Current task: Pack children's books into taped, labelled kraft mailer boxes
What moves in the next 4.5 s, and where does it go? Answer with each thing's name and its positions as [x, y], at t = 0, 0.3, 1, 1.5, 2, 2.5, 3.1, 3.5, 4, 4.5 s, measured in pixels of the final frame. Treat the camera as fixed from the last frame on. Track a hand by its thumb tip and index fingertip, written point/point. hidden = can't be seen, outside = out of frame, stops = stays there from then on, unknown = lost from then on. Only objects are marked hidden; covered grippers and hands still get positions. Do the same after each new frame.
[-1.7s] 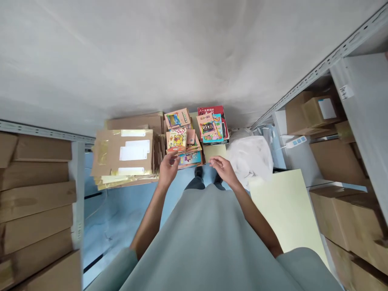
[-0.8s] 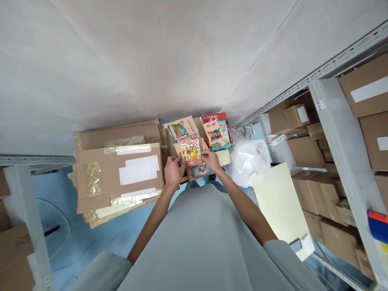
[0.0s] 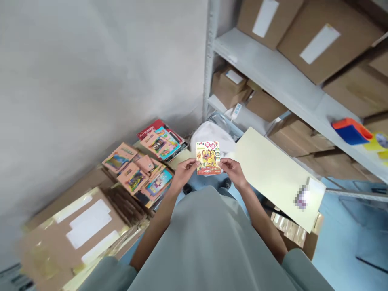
small children's book with yellow cartoon cover and blue back: [208, 158] [266, 157] [301, 158] [305, 157] [313, 160] [302, 162] [300, 162] [303, 161] [310, 163] [301, 162]
left hand: [201, 161]/[201, 162] [258, 158]/[249, 159] [297, 159]/[285, 158] [300, 165]/[293, 158] [308, 163]/[294, 164] [298, 167]/[293, 167] [291, 159]/[279, 155] [297, 160]/[287, 157] [302, 160]/[293, 160] [292, 159]/[285, 157]
right hand: [218, 162]/[218, 164] [274, 165]/[268, 166] [308, 165]/[300, 165] [312, 161]/[298, 157] [323, 164]/[304, 159] [303, 164]/[291, 161] [312, 167]/[297, 162] [312, 166]/[300, 164] [316, 167]/[308, 168] [310, 167]/[298, 165]

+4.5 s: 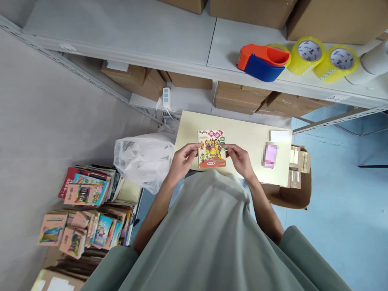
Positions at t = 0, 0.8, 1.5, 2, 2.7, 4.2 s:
small children's book with yellow cartoon cover and blue back: [212, 149] [210, 149] [222, 147] [205, 147] [194, 128] hidden
left hand: [200, 150]/[201, 146] [202, 147]/[199, 153] [219, 160]/[224, 158] [199, 148]/[200, 146] [177, 142]/[179, 133] [119, 165]/[118, 163]
right hand: [226, 148]/[221, 148] [225, 147]/[222, 157] [215, 151]/[213, 149] [210, 149]/[211, 150] [198, 136]/[200, 134] [136, 154]/[131, 127]

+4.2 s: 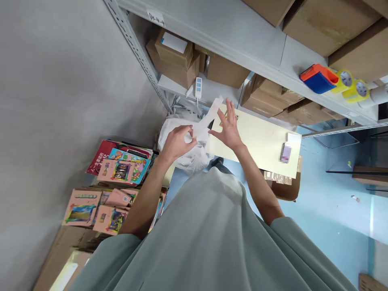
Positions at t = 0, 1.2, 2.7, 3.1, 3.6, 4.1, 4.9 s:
small children's book with yellow cartoon cover and blue back: hidden [230, 119] [230, 119] [230, 119] [230, 118] [227, 121] [264, 144]
translucent white foam wrapping sheet: [205, 123] [276, 141] [254, 143] stops
left hand: [193, 138]/[193, 136] [253, 128]/[243, 126] [253, 146]/[246, 136] [251, 145]/[243, 135] [238, 125]/[229, 118] [227, 121]/[223, 121] [264, 143]/[257, 144]
right hand: [206, 131]/[213, 106] [307, 137]/[298, 145] [253, 143]/[254, 137] [262, 150]/[264, 143] [246, 144]/[249, 136] [245, 143]/[248, 136] [270, 147]/[263, 150]

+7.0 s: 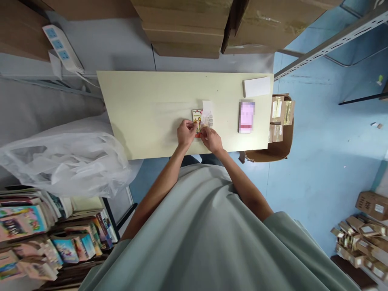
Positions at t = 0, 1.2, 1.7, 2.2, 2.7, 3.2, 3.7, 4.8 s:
small children's book with yellow cartoon cover and blue back: [201, 123] [202, 119] [197, 121] [186, 125] [183, 122] [184, 122] [182, 123] [163, 122]
translucent white foam wrapping sheet: [192, 121] [196, 116] [195, 119] [184, 124] [179, 120] [183, 119] [179, 119] [162, 122]
left hand: [198, 124]/[193, 124] [213, 130]/[203, 123] [203, 132]/[201, 127] [185, 139]/[190, 145] [174, 132]/[173, 134] [175, 130]/[175, 120] [175, 131]/[175, 119] [158, 139]/[157, 130]
right hand: [202, 135]/[200, 132] [209, 108]/[210, 109] [201, 112]/[199, 109] [185, 108]/[188, 110] [180, 108]/[181, 106] [193, 128]/[195, 124] [191, 124]/[190, 122] [174, 131]/[175, 126]

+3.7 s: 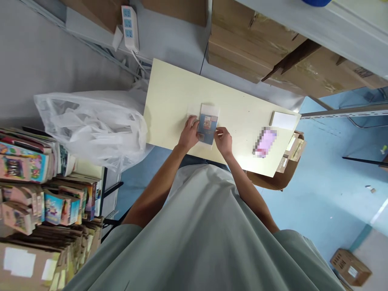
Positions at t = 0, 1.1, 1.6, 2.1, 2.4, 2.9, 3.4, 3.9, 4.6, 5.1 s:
small children's book with yellow cartoon cover and blue back: [207, 128] [190, 122] [179, 106] [162, 92] [165, 93] stops
translucent white foam wrapping sheet: [206, 124] [190, 121] [179, 106] [163, 92] [166, 93] stops
kraft mailer box with white labels: [25, 268] [25, 268] [25, 268] [25, 268] [25, 268] [25, 268] [25, 268] [25, 268] [21, 280] outside
left hand: [197, 133]/[202, 122] [180, 134]/[182, 126] [165, 119]/[170, 110] [165, 115]/[169, 111] [180, 142]/[183, 145] [183, 165]/[184, 166] [130, 216]/[136, 210] [54, 273]/[57, 271] [55, 272]/[44, 260] outside
right hand: [215, 132]/[215, 130] [198, 133]/[199, 128] [186, 120]/[187, 115] [172, 112]/[174, 109] [178, 138]/[181, 137] [177, 171]/[180, 165] [116, 239]/[122, 227] outside outside outside

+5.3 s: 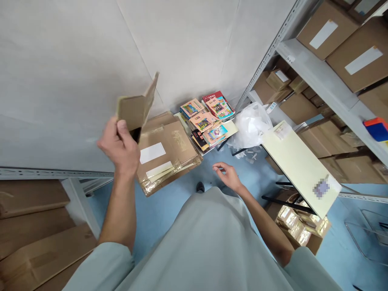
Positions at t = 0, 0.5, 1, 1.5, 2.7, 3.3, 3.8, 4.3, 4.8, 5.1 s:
kraft mailer box with white labels: [137, 109] [212, 125] [292, 137] [315, 162] [314, 152] [322, 151] [317, 151] [318, 150] [318, 150] [325, 148]
left hand: [121, 119]/[130, 128] [205, 110]/[204, 111] [314, 125]/[304, 126] [316, 141]/[307, 127] [305, 143]/[308, 139] [321, 137]/[310, 139] [318, 140]/[305, 139] [317, 141]/[305, 140] [316, 142]/[305, 140] [320, 137]/[310, 137]
right hand: [214, 167]/[211, 168] [235, 152]/[224, 158] [300, 162]/[289, 161] [332, 179]/[324, 179] [325, 162]/[322, 162] [344, 163]/[328, 162] [336, 159]/[324, 162] [334, 158]/[323, 162] [334, 158]/[323, 163] [345, 162]/[336, 162]

